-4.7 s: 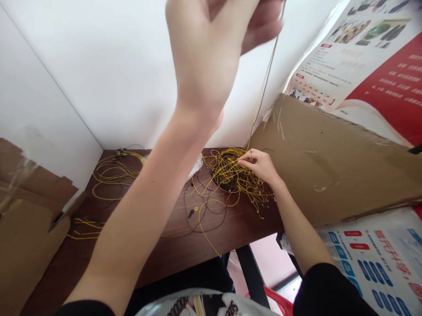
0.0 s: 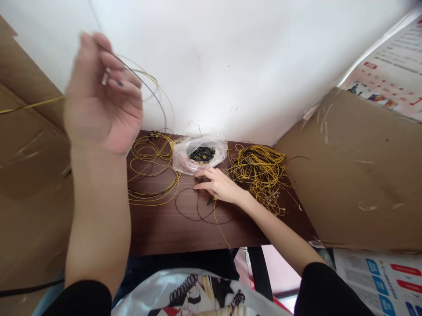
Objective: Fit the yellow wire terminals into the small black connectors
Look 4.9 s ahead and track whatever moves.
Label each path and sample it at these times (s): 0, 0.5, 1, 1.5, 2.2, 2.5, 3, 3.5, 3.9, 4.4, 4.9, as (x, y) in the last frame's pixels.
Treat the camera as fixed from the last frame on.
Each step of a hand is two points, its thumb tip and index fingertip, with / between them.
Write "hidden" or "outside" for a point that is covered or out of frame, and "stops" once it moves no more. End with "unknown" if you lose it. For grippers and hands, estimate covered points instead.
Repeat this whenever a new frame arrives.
yellow and black wire pair: (135, 75) (165, 133) (167, 141) (164, 141) (165, 141) (165, 142) (173, 148) (184, 156) stops
tangled pile of yellow and black wires: (258, 172) (258, 172) (258, 172) (258, 172) (264, 166) (274, 160) (272, 166) stops
left hand: (78, 34)/(98, 38) (162, 119)/(165, 126) (171, 137)/(173, 140) (166, 135)/(167, 139) (163, 134)/(165, 139) (165, 135)/(166, 140) (177, 143)/(178, 147) (192, 155)/(192, 158) stops
right hand: (207, 185)/(196, 188) (236, 169)/(234, 169) (221, 195)/(218, 185) (226, 188)/(227, 191) (252, 177)/(249, 176) (272, 169)/(269, 169) (264, 154)/(258, 151) (242, 162)/(234, 156) (252, 156)/(244, 156) (244, 160)/(243, 162) (237, 142)/(239, 143)

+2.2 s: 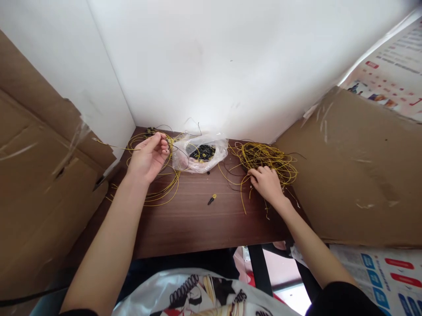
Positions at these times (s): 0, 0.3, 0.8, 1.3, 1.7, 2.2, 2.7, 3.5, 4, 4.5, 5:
yellow and black wire pair: (165, 139) (165, 140) (173, 147) (186, 155) (188, 157) (188, 157) (186, 156) (187, 157) stops
tangled pile of yellow and black wires: (265, 165) (274, 159) (274, 166) stops
left hand: (163, 132)/(165, 137) (165, 133)/(166, 137) (179, 141)/(179, 145) (194, 154)/(193, 157) stops
right hand: (252, 176)/(249, 175) (271, 168)/(268, 168) (266, 153)/(260, 150) (243, 161)/(234, 154) (252, 155)/(244, 155) (244, 158)/(243, 161) (238, 140)/(239, 142) (239, 149)/(238, 151) (270, 125)/(270, 124) unknown

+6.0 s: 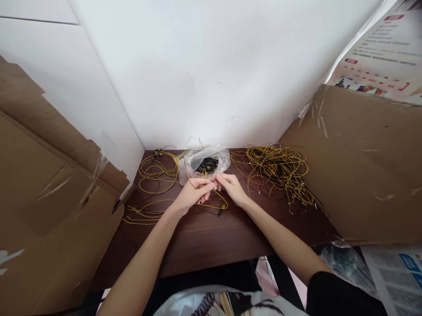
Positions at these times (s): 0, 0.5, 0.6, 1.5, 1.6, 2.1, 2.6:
yellow and black wire pair: (214, 186) (226, 188) (231, 188) (225, 148) (226, 147) (249, 177) (217, 178)
left hand: (218, 184)/(216, 192) (220, 192)/(221, 183) (216, 191)/(217, 177) (150, 155)/(147, 154) (151, 154)/(147, 154) (208, 174)/(210, 174) (225, 186)/(225, 188)
right hand: (216, 176)/(212, 187) (228, 167)/(225, 175) (243, 158)/(242, 166) (283, 145)/(275, 150) (293, 142)/(285, 146) (333, 149)/(322, 157) (217, 163)/(214, 161)

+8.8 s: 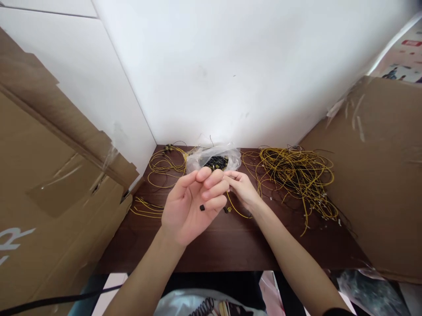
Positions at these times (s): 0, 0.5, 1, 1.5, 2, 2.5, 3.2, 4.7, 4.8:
yellow and black wire pair: (234, 206) (246, 217) (238, 208) (230, 200) (229, 201) (226, 196) (205, 184) (193, 168) (193, 176)
small black connector: (202, 207) (212, 229) (216, 231) hidden hidden hidden hidden hidden hidden
left hand: (204, 173)/(197, 182) (212, 201)/(201, 201) (210, 193)/(203, 206) (211, 186)/(207, 182) (215, 191)/(212, 190) (211, 177)/(212, 178) (190, 171)/(193, 170) (164, 155)/(165, 160) (182, 158)/(185, 165)

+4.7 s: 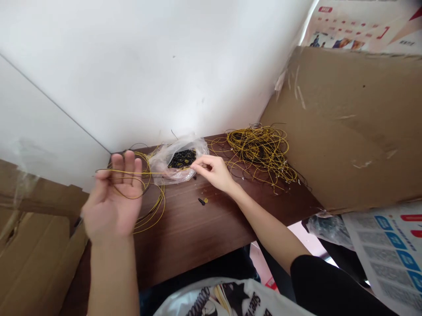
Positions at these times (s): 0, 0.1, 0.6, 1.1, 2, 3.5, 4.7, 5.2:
yellow and black wire pair: (148, 175) (152, 183) (182, 186) (151, 181) (119, 201) (174, 192) (174, 205) (177, 206)
left hand: (101, 170)/(103, 175) (128, 167)/(135, 174) (178, 177)/(182, 184) (129, 179)/(127, 196) (65, 199)/(74, 220) (170, 167)/(171, 161) (182, 173)/(183, 174) (183, 174)/(184, 174)
right hand: (191, 167)/(191, 171) (186, 174)/(187, 178) (179, 186)/(180, 186) (187, 173)/(184, 175) (213, 150)/(214, 153) (192, 168)/(192, 167) (199, 203)/(191, 205) (194, 206)/(192, 206)

